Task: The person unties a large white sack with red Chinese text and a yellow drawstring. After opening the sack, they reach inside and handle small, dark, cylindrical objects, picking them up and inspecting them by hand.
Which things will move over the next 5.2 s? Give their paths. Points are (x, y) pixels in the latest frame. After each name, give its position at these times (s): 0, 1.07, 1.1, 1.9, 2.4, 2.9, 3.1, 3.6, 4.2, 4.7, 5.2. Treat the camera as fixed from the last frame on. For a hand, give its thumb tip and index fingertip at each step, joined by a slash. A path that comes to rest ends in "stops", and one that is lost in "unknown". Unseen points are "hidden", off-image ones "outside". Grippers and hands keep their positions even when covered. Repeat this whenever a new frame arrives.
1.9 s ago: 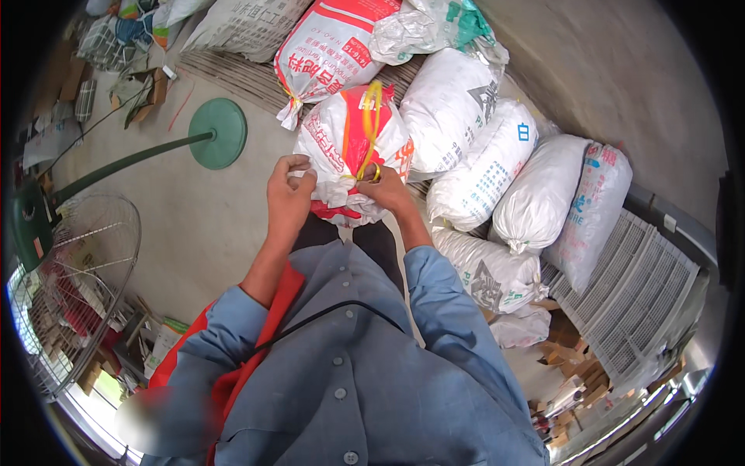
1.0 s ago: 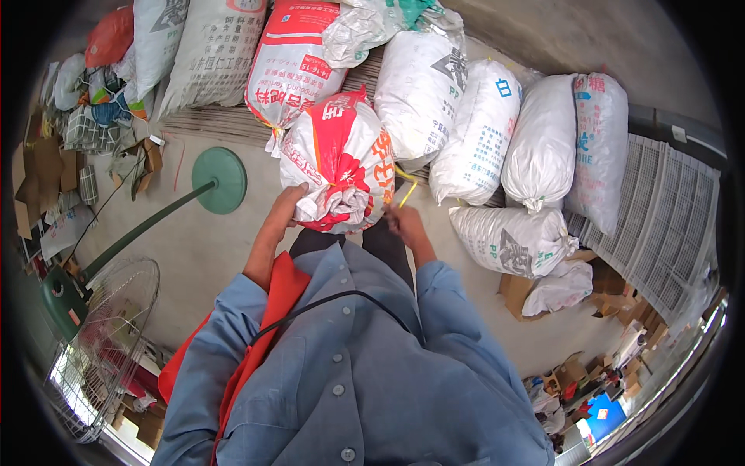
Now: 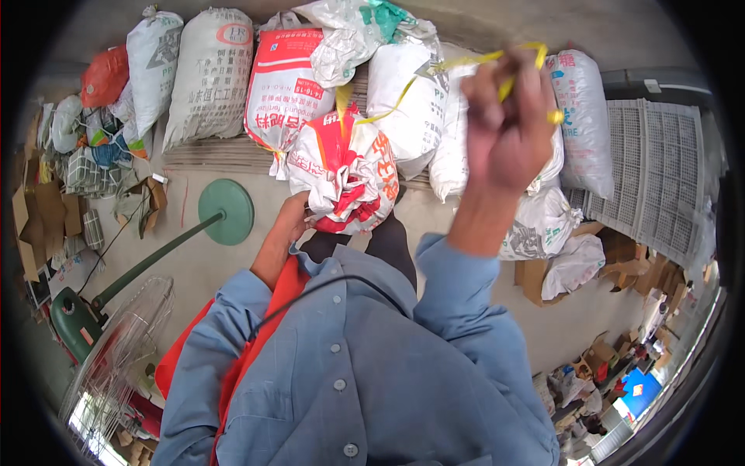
white woven sack with red and orange print: (343, 172) (343, 184) (343, 185) (337, 177) (337, 181) (321, 170) (321, 170) (311, 175) (320, 193) (334, 191) (343, 191)
yellow drawstring: (448, 68) (468, 197) (460, 189) (374, 74) (386, 85) (307, 199) (258, 237) (300, 223) (312, 240) (298, 221) (303, 213)
left hand: (312, 191)/(322, 193) (240, 181)/(244, 193) (241, 180)/(244, 194) (282, 203)/(265, 204) (288, 251)/(284, 246) (228, 256)/(234, 255) (197, 274)/(183, 279) (312, 244)/(310, 252) (329, 263)/(323, 249) (321, 243)/(325, 236) (319, 245)/(313, 257)
right hand: (537, 78)/(506, 52) (450, 204)/(458, 205) (450, 204)/(460, 203) (391, 94)/(392, 92) (382, 98)/(392, 87) (295, 252)/(283, 241) (345, 182)/(341, 175) (328, 138)/(325, 128) (342, 188)/(345, 191) (328, 162)/(318, 184) (350, 149)/(323, 165)

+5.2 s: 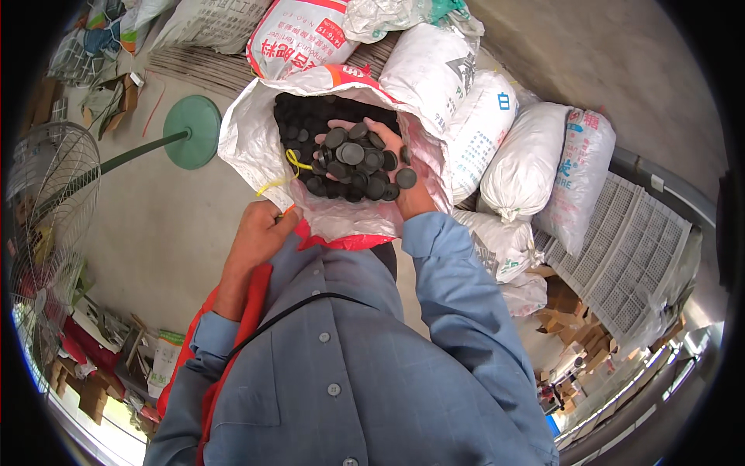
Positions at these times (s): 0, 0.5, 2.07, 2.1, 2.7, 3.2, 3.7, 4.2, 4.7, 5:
white woven sack with red and orange print: (338, 157) (337, 151) (337, 151) (337, 151) (327, 153) (325, 154) (316, 162) (317, 153) (315, 151) (308, 154)
yellow drawstring: (289, 170) (223, 179) (250, 181) (249, 181) (270, 179) (281, 180) (301, 185) (259, 167) (271, 159) (282, 159)
left hand: (296, 213)/(283, 224) (161, 176)/(167, 170) (211, 158)/(206, 151) (214, 157)/(209, 152) (253, 196)/(255, 210) (260, 202)/(266, 212) (274, 209)/(275, 216) (239, 188)/(249, 195) (247, 186)/(255, 195) (261, 183)/(265, 197)
right hand: (370, 117)/(331, 123) (389, 121)/(349, 118) (398, 123)/(386, 124) (398, 122)/(390, 124) (381, 112)/(386, 103) (388, 132)/(393, 123) (356, 155)/(358, 156) (357, 77)/(337, 78) (356, 107)/(361, 103) (352, 132)/(358, 129)

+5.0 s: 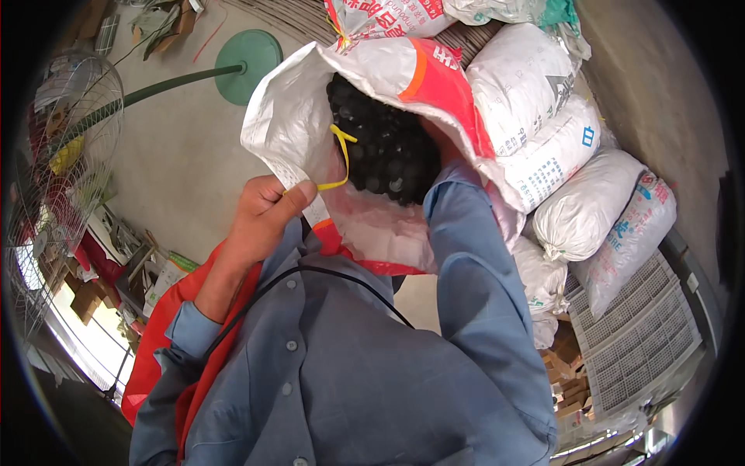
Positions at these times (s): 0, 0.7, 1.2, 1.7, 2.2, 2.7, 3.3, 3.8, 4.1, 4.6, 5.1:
white woven sack with red and orange print: (375, 149) (386, 153) (392, 152) (390, 154) (404, 152) stops
yellow drawstring: (342, 157) (313, 150) (328, 148) (325, 149) (297, 156) (304, 190) (312, 223) (324, 233) (335, 197) (345, 194) (345, 201)
handful of dark round caps: hidden (394, 140) (422, 171) (422, 166) (420, 163) (427, 173) (440, 175) (431, 174) (429, 185) (428, 158) (430, 157)
single dark round cap: hidden hidden hidden hidden hidden hidden (399, 157) (383, 171) (392, 142) (402, 138) (401, 138)
left hand: (308, 185)/(309, 201) (290, 178)/(296, 182) (300, 171)/(302, 185) (299, 171)/(298, 187) (268, 144)/(264, 143) (401, 179)/(420, 144) (382, 147)/(375, 133) (396, 176)/(402, 161) (386, 143)/(385, 133) (399, 132)/(395, 139) (394, 127)/(391, 138)
right hand: (425, 120)/(433, 118) (423, 120)/(404, 122) (454, 133)/(398, 120) (459, 132)/(401, 112) (463, 130)/(405, 110) (464, 138)/(409, 123) (481, 146)/(412, 119) (468, 140)/(409, 119) (442, 154)/(421, 137) (410, 151)/(413, 141) (411, 151)/(411, 139)

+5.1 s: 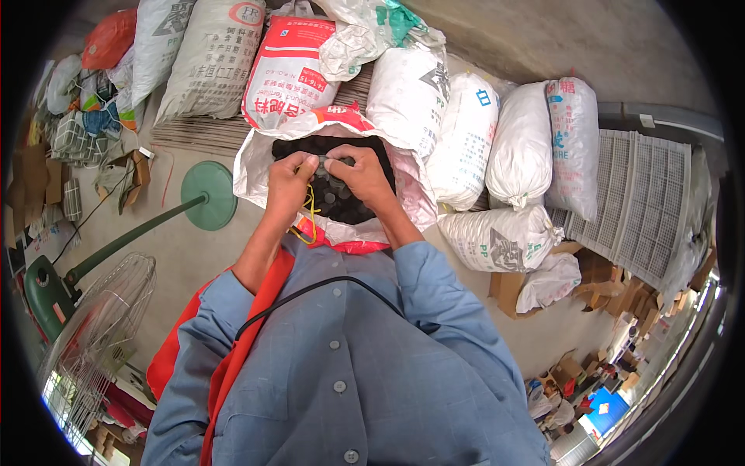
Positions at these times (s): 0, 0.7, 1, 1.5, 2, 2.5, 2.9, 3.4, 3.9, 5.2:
yellow drawstring: (310, 216) (309, 216) (315, 220) (309, 216) (310, 215) (305, 222) (303, 220) (310, 231) (309, 220) (316, 213)
handful of dark round caps: (342, 164) (344, 171) (341, 173) (339, 167) (349, 169) (345, 169) (358, 176) (347, 183) (358, 177) (350, 178)
single dark round cap: (321, 163) (311, 165) (325, 177) (316, 155) (329, 166) (322, 169) (316, 157) (332, 180) (326, 169) (331, 166)
left hand: (315, 159)/(318, 167) (302, 158)/(310, 163) (321, 163)/(330, 169) (319, 159)/(321, 166) (327, 167)/(326, 170) (322, 172)/(314, 175) (313, 165)/(311, 166) (340, 183)/(339, 167) (316, 159)/(315, 167) (322, 167)/(326, 175)
right hand: (329, 165)/(328, 162) (347, 142)/(333, 151) (350, 142)/(333, 147) (340, 159)/(335, 157) (338, 167)/(338, 165) (330, 174)/(336, 171) (360, 163)/(354, 159) (353, 171)/(341, 163) (348, 175)/(342, 162) (348, 175)/(341, 162)

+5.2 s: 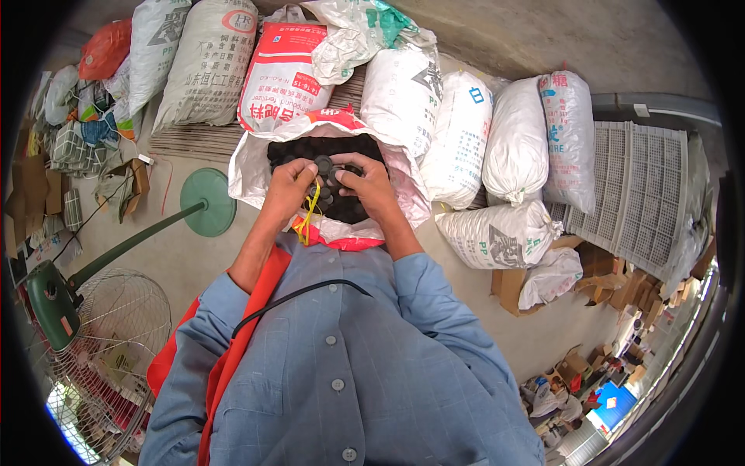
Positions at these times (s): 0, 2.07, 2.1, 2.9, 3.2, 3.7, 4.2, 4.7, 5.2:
white woven sack with red and orange print: (329, 177) (329, 177) (329, 177) (327, 179) (315, 176) (309, 183) (319, 180) stops
yellow drawstring: (310, 212) (304, 225) (304, 227) (436, 202) (454, 198) (446, 195) (392, 246) (398, 262) (395, 258)
left hand: (315, 167)/(319, 175) (300, 186)/(303, 183) (297, 186)/(300, 182) (233, 174)/(228, 172) (270, 208)/(251, 217) (312, 253)/(310, 255) (287, 254)/(295, 261) (326, 232)/(312, 237) (308, 253)/(308, 248)
right hand: (340, 174)/(334, 161) (302, 217)/(302, 201) (302, 217)/(302, 206) (491, 183)/(485, 176) (505, 201)/(504, 193) (420, 210)/(425, 225) (389, 224)/(392, 228) (389, 248)/(384, 249) (401, 246)/(409, 251)

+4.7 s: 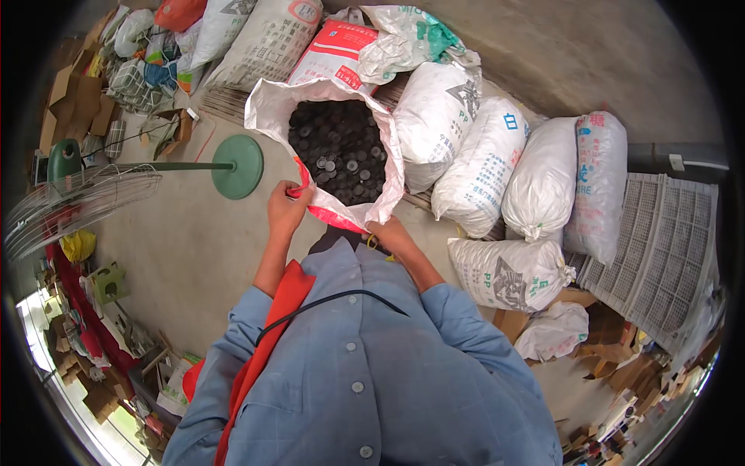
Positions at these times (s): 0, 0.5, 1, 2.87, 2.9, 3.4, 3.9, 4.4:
yellow drawstring: (374, 242) (368, 234) (380, 181) (342, 191) (347, 194) (335, 194) (332, 226) (334, 213)
left hand: (308, 188)/(297, 192) (289, 207)/(291, 203) (294, 217)/(295, 209) (277, 190)/(282, 195) (278, 193)/(282, 196) (268, 194)/(271, 200) (274, 189)/(278, 195) (275, 187)/(279, 192)
right hand: (367, 224)/(365, 226) (376, 221)/(386, 233) (313, 196)/(316, 193) (312, 226)/(318, 223) (315, 229)/(320, 227) (301, 223)/(313, 216) (296, 206)/(299, 204) (307, 191)/(309, 190)

